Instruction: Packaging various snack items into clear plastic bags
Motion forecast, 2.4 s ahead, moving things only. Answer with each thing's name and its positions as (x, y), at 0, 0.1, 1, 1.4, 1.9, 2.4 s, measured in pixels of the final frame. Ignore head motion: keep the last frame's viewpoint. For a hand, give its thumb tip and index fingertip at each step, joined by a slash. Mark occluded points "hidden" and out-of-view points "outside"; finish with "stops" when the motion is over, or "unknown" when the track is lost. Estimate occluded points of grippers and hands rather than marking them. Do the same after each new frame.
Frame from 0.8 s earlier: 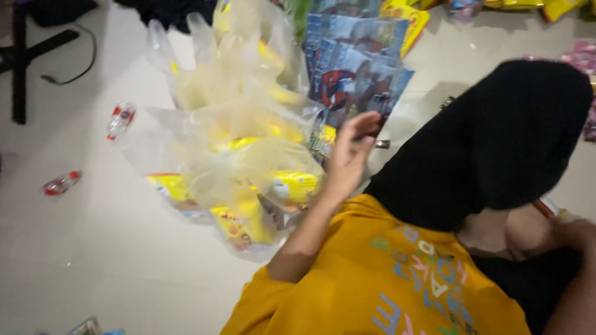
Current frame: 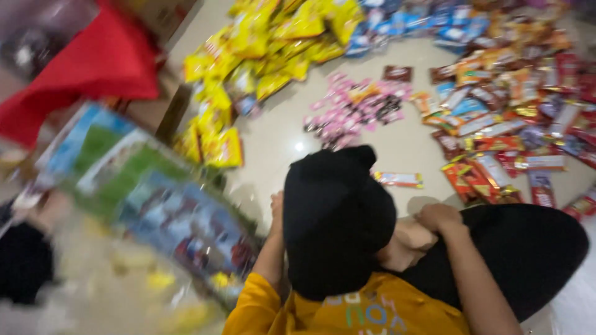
left hand: (288, 195)/(287, 194) (289, 181)/(288, 178) (370, 161)/(373, 158) stops
right hand: (415, 214)/(427, 215) (416, 209)/(425, 211) (576, 290)/(580, 288) (538, 288)/(572, 285) (571, 304)/(575, 293) (582, 296)/outside

